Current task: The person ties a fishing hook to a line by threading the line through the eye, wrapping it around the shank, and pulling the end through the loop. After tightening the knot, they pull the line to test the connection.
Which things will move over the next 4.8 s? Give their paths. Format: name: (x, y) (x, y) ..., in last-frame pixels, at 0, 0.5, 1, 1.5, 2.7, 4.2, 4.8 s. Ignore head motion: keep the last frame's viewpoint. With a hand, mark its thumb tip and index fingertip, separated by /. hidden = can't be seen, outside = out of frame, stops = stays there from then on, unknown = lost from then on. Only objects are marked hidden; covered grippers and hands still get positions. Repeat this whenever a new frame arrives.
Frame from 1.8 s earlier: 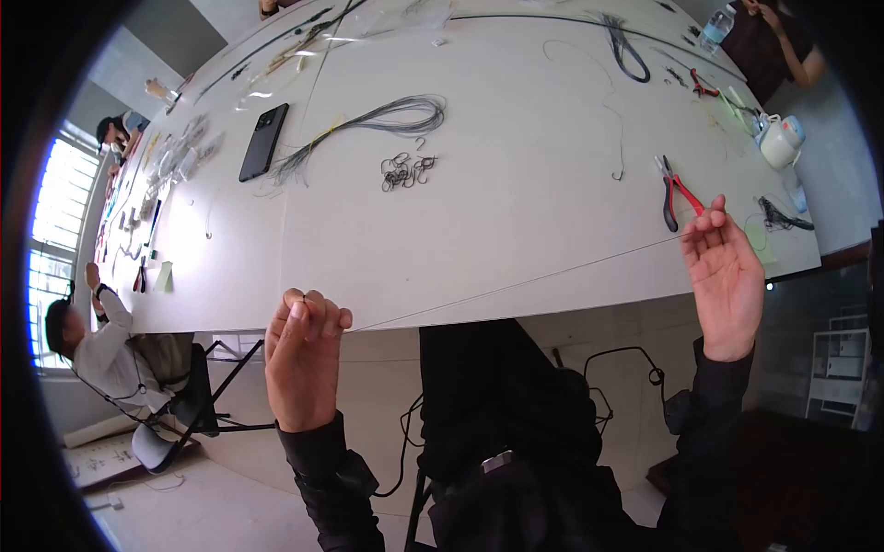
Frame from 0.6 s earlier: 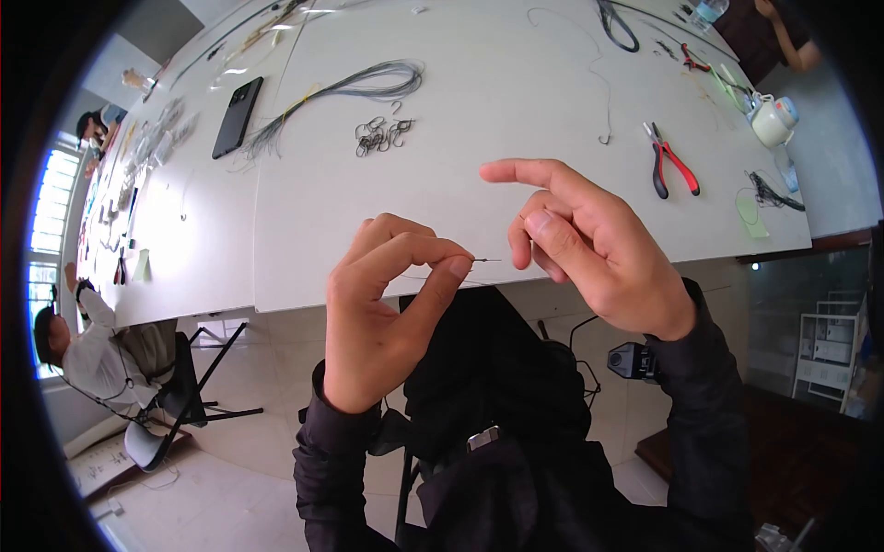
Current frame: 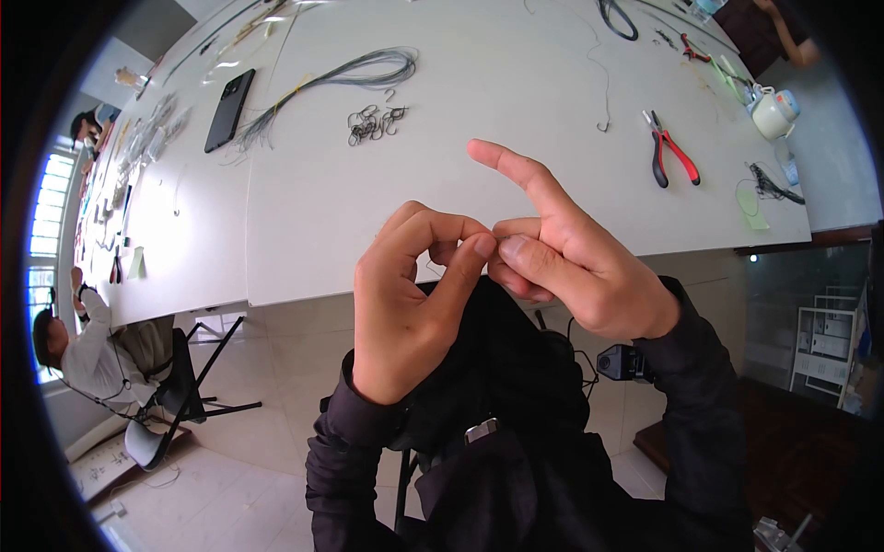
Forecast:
small metal fishing hook: (493, 235) (500, 232) (486, 219) (495, 226) (502, 240) (492, 225) (495, 227)
thin gray fishing line: (431, 269) (435, 264) (508, 204) (535, 220) (508, 240) (501, 225) (503, 229)
left hand: (482, 242)/(478, 240) (484, 238)/(478, 235) (468, 231)/(462, 224) (479, 237)/(477, 228) (483, 249)/(488, 236) (475, 236)/(469, 233) (474, 237)/(471, 227)
right hand: (512, 247)/(479, 155) (518, 244)/(487, 166) (537, 209)/(537, 213) (529, 228)/(524, 224) (518, 232)/(518, 242) (523, 228)/(528, 217) (524, 223)/(516, 229)

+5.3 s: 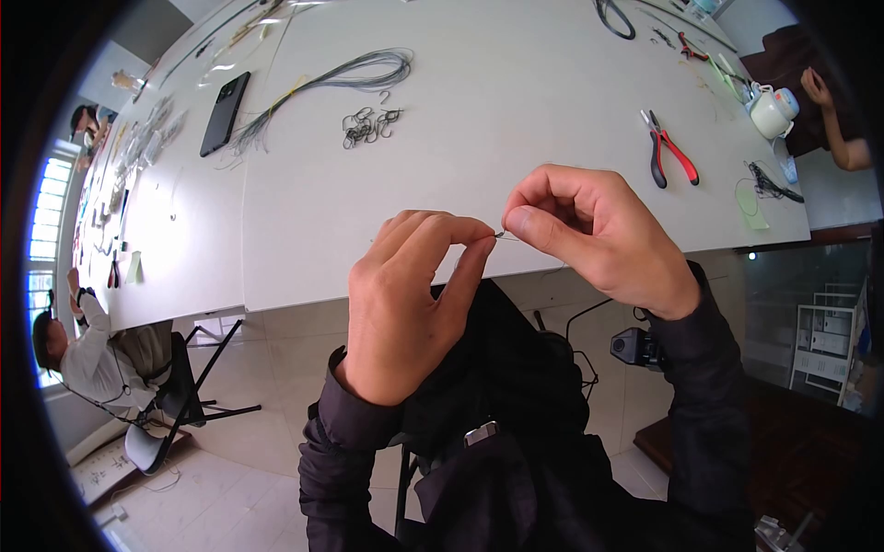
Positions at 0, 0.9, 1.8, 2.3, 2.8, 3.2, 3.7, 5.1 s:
small metal fishing hook: (497, 235) (487, 224) (474, 212) (485, 219) (492, 223) (491, 222) (489, 220) (479, 222)
thin gray fishing line: (510, 239) (494, 219) (509, 190) (503, 219) (541, 220) (496, 225) hidden (487, 223)
left hand: (475, 242)/(473, 233) (466, 235)/(463, 227) (454, 226)/(447, 223) (468, 231)/(461, 221) (472, 233)/(472, 224) (469, 234)/(473, 224) (469, 230)/(469, 220) (472, 235)/(469, 208)
right hand: (516, 219)/(514, 229) (507, 219)/(511, 220) (537, 192)/(537, 193) (523, 223)/(526, 223) (518, 223)/(530, 221) (505, 212)/(511, 229) (501, 211)/(503, 227) (501, 211)/(500, 233)

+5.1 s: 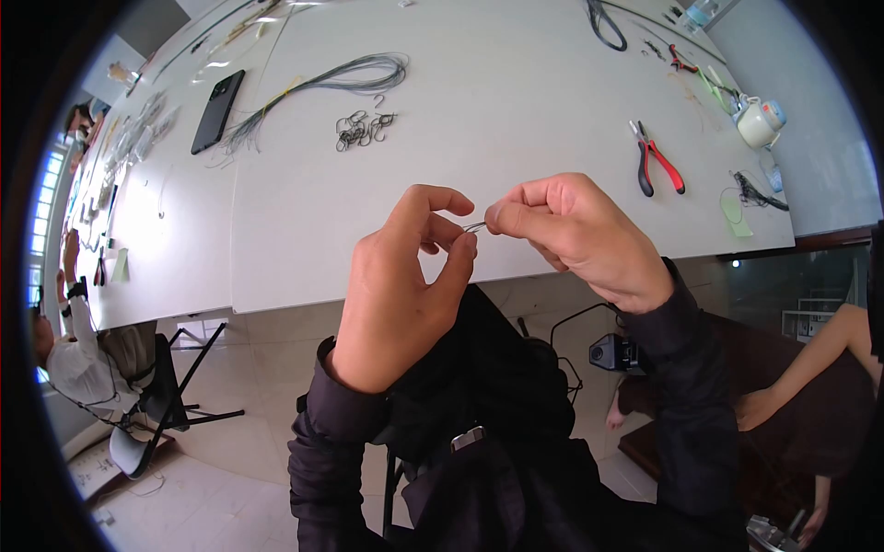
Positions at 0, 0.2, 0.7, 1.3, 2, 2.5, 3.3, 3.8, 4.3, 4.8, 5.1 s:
thin gray fishing line: (481, 228) (479, 230) (480, 227) (482, 223) (480, 217) (481, 219) (537, 265) (536, 265) (420, 255) hidden hidden
left hand: (466, 239)/(464, 213) (465, 244)/(466, 214) (467, 237)/(462, 237) (465, 231)/(459, 229) (458, 227)/(455, 229) (455, 226)/(452, 225) (455, 230)/(452, 227) (452, 227)/(449, 223) (455, 226)/(452, 222) stops
right hand: (495, 216)/(493, 238) (494, 216)/(494, 242) (489, 220)/(490, 247) (499, 205)/(495, 230) (491, 223)/(492, 235) (493, 210)/(494, 221) (493, 201)/(492, 212) (497, 213)/(491, 221) (480, 209)/(476, 231) (484, 207)/(477, 229) (483, 201)/(479, 225)

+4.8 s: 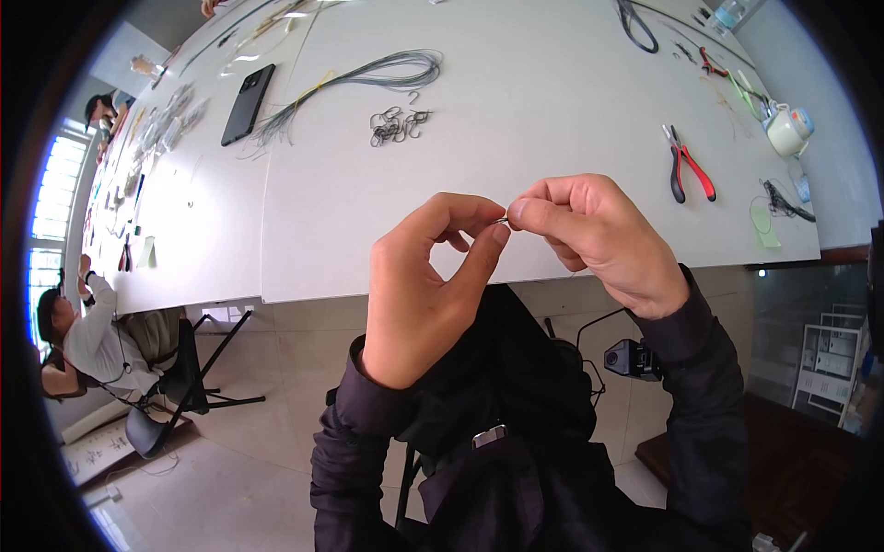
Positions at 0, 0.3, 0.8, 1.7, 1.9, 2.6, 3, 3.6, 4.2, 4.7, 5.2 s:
small metal fishing hook: (503, 219) (500, 216) (509, 210) (491, 206) (491, 208) (495, 211) (497, 212) (499, 216) (493, 212) (490, 214) (484, 211)
left hand: (495, 229)/(493, 216) (491, 229)/(488, 215) (497, 221)/(494, 214) (480, 214)/(477, 214) (480, 216)/(477, 216) (483, 220)/(480, 216) (487, 221)/(481, 214) (488, 224)/(482, 220) (481, 219)/(478, 218) (478, 214)/(478, 216) (474, 211)/(477, 215)
right hand: (520, 209)/(513, 230) (520, 203)/(515, 226) (520, 202)/(515, 225) (524, 199)/(519, 214) (522, 204)/(520, 217) (526, 209)/(524, 216) (525, 207)/(525, 214) (517, 214)/(515, 227) (520, 198)/(517, 217) (518, 215)/(518, 221) (514, 220)/(514, 225)

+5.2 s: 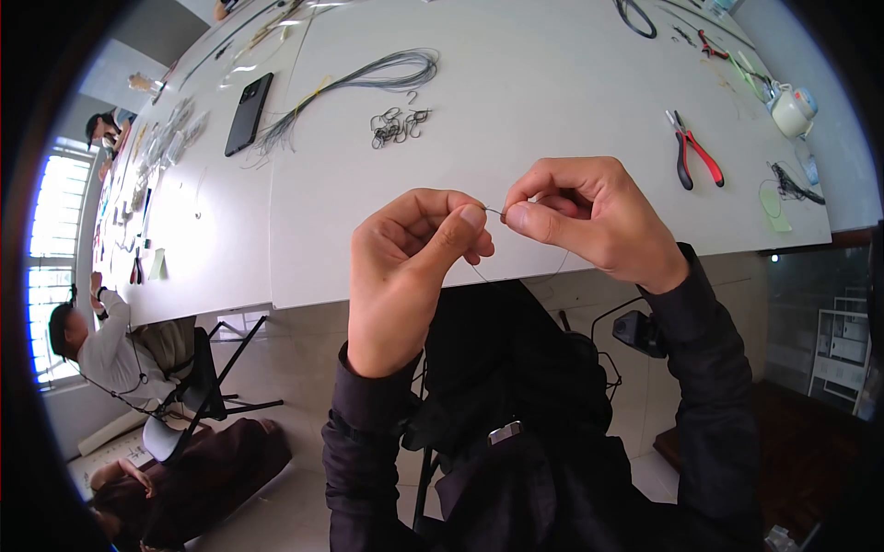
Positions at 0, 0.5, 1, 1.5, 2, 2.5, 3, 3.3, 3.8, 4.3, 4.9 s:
small metal fishing hook: (485, 208) (487, 208) (482, 206) (485, 203) (467, 191) (462, 185) (453, 182) (459, 185) (470, 190) (482, 196) (482, 190)
thin gray fishing line: (525, 287) (517, 286) (519, 287) (516, 285) (482, 276) (482, 270) (477, 271) (492, 276) (523, 277) (510, 276) (507, 279)
left hand: (473, 209)/(478, 212) (467, 206)/(481, 214) (463, 205)/(477, 213) (461, 199)/(479, 209) (456, 192)/(461, 197) (452, 189)/(452, 190) (447, 189)/(444, 187) (476, 208)/(473, 205) (487, 211)/(480, 204) (475, 201)/(466, 192) (474, 196)/(469, 190)
right hand: (515, 216)/(516, 221) (509, 202)/(499, 208) (518, 193)/(511, 195) (505, 194)/(499, 197) (494, 224)/(494, 209) (491, 216)/(494, 204) (491, 229)/(494, 216) (493, 203)/(502, 199) (505, 192)/(494, 202) (498, 203)/(488, 200) (501, 190)/(491, 199)

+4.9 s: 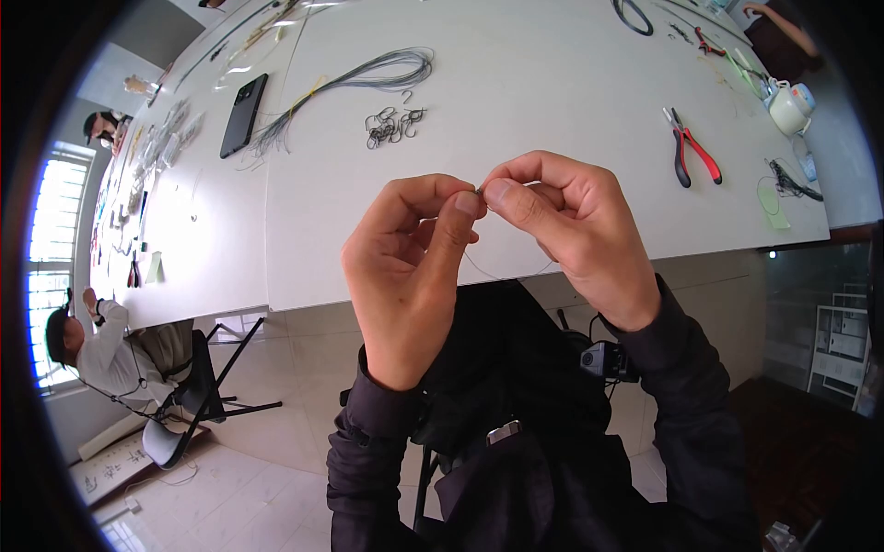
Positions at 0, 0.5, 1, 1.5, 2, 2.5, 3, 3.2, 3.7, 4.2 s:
small metal fishing hook: (478, 190) (479, 189) (462, 186) (458, 187) (452, 183) (432, 176) (482, 221) (493, 229) (488, 216) (484, 207)
thin gray fishing line: (504, 280) (505, 279) (488, 279) (486, 281) (480, 275) (472, 270) (506, 289) (522, 286) (517, 282) (517, 280)
left hand: (470, 196)/(464, 190) (470, 198)/(468, 190) (453, 193)/(451, 185) (447, 194)/(445, 188) (443, 192)/(441, 183) (424, 189)/(415, 188) (463, 232)/(461, 228) (473, 239)/(472, 235) (468, 223)/(466, 217) (465, 216)/(464, 207)
right hand: (497, 190)/(487, 198) (497, 190)/(487, 200) (489, 204)/(482, 206) (487, 187)/(487, 194) (478, 213)/(476, 213) (482, 210)/(476, 200) (485, 187)/(489, 194) (485, 184)/(482, 191) (512, 209)/(501, 216) (515, 196)/(511, 206)

